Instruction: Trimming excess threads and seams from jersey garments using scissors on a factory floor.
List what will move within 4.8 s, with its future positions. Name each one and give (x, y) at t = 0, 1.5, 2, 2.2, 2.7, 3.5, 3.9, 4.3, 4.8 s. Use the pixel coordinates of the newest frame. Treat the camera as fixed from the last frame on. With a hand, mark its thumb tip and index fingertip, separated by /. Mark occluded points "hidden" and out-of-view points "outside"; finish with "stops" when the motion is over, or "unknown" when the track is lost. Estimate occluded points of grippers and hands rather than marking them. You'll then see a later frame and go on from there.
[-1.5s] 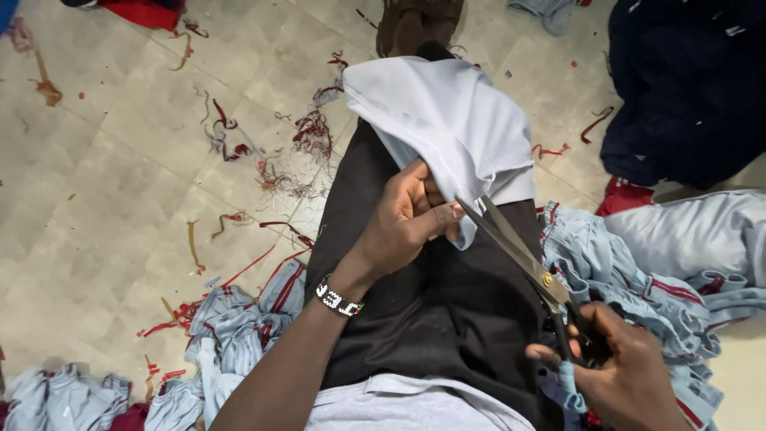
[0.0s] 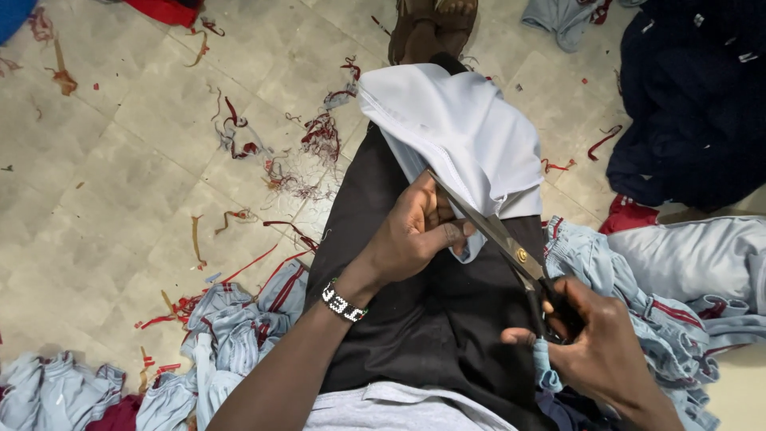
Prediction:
white jersey with red sleeves: (461, 138) (461, 151) (457, 154) (458, 153) (458, 160) stops
left hand: (469, 234)/(471, 192) (465, 235)/(464, 187) (466, 243)/(459, 167) (467, 249)/(458, 165) (471, 210)/(471, 172) (476, 229)/(468, 151) (471, 237)/(463, 188) (477, 236)/(452, 211) (478, 239)/(476, 175)
right hand: (505, 344)/(544, 325) (502, 338)/(537, 322) (504, 341)/(537, 330) (494, 332)/(530, 318) (514, 338)/(545, 323) (513, 353)/(551, 340) (500, 338)/(540, 319) (498, 337)/(537, 321) (504, 334)/(541, 323)

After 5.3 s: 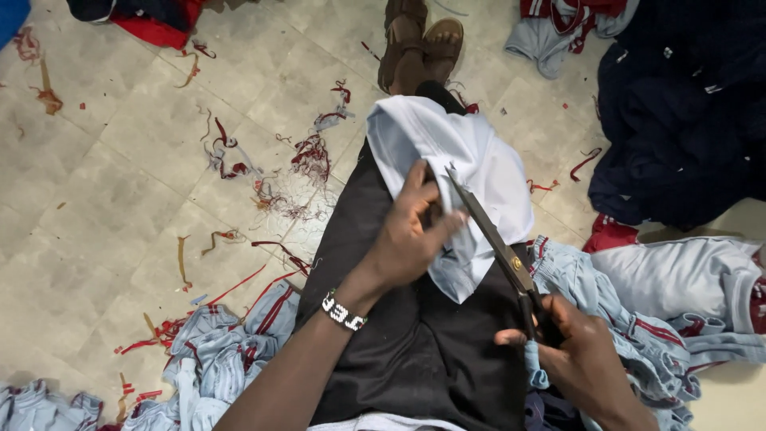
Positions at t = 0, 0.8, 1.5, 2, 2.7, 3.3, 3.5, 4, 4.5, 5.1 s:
large tailor's scissors: (513, 263) (515, 267) (508, 260) (511, 267) (512, 272) (508, 273) (506, 267) (506, 262) (505, 266) (444, 389)
white jersey with red sleeves: (461, 180) (463, 181) (460, 184) (463, 186) (467, 185) (468, 186) (469, 186) (469, 188) (468, 191) (446, 199)
left hand: (466, 219)/(443, 232) (473, 239)/(464, 216) (468, 247)/(470, 182) (459, 215)/(464, 185) (461, 226)/(463, 165) (466, 235)/(460, 152) (469, 237)/(467, 160) (466, 241)/(464, 164) (448, 216)/(448, 169) (286, 199)/(286, 169)
right hand: (500, 344)/(535, 336) (498, 352)/(538, 340) (497, 347)/(532, 335) (497, 348)/(532, 345) (496, 357)/(531, 341) (491, 359)/(529, 344) (488, 355)/(528, 340) (486, 352)/(530, 341) (494, 350)/(525, 339) (470, 324)/(479, 290)

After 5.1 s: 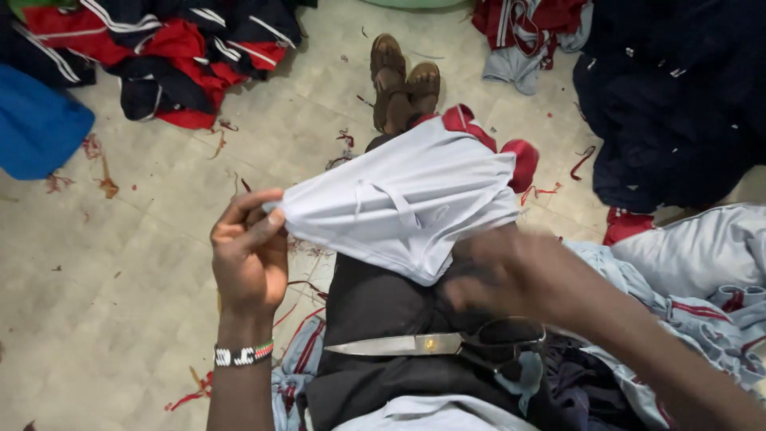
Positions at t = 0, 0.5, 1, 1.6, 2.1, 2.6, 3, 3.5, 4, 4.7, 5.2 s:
white jersey with red sleeves: (413, 198) (402, 194) (440, 167) (455, 124) (548, 209) (569, 188) (573, 158) (491, 193) (519, 237) (427, 209) (410, 188)
thin white fabric strip: (393, 200) (515, 147) (550, 165) stops
left hand: (276, 218)/(274, 194) (280, 202)/(275, 199) (382, 87)/(375, 80) (326, 122)/(332, 115) (631, 334)/(628, 312) (549, 346)/(528, 324) (582, 307)/(553, 292) (602, 238)/(570, 242) (546, 194)/(540, 195) (391, 223)/(402, 193) (246, 193)/(263, 191)
right hand: (454, 303)/(462, 275) (517, 155)/(528, 147) (396, 198)/(415, 146) (562, 101)/(550, 91) (458, 150)/(446, 142) (498, 160)/(493, 155) (502, 219)/(503, 216) (502, 234)/(510, 233) (498, 155)/(517, 153) (397, 243)/(392, 229) (580, 138)/(572, 126)

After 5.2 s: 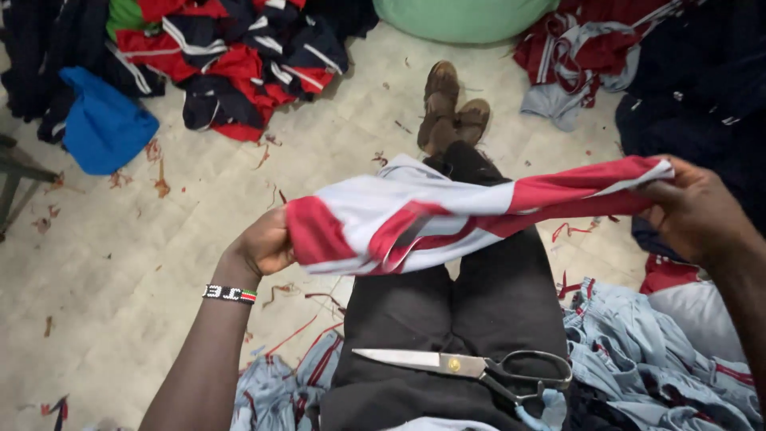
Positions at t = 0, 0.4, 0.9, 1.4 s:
white jersey with red sleeves: (461, 215) (447, 213) (436, 206) (436, 210)
left hand: (308, 205)/(322, 205) (308, 215)/(306, 213) (399, 233)/(398, 227) (450, 244)/(446, 239)
right hand: (641, 183)/(633, 170) (587, 211)/(598, 178) (489, 219)/(484, 202) (491, 223)/(492, 215)

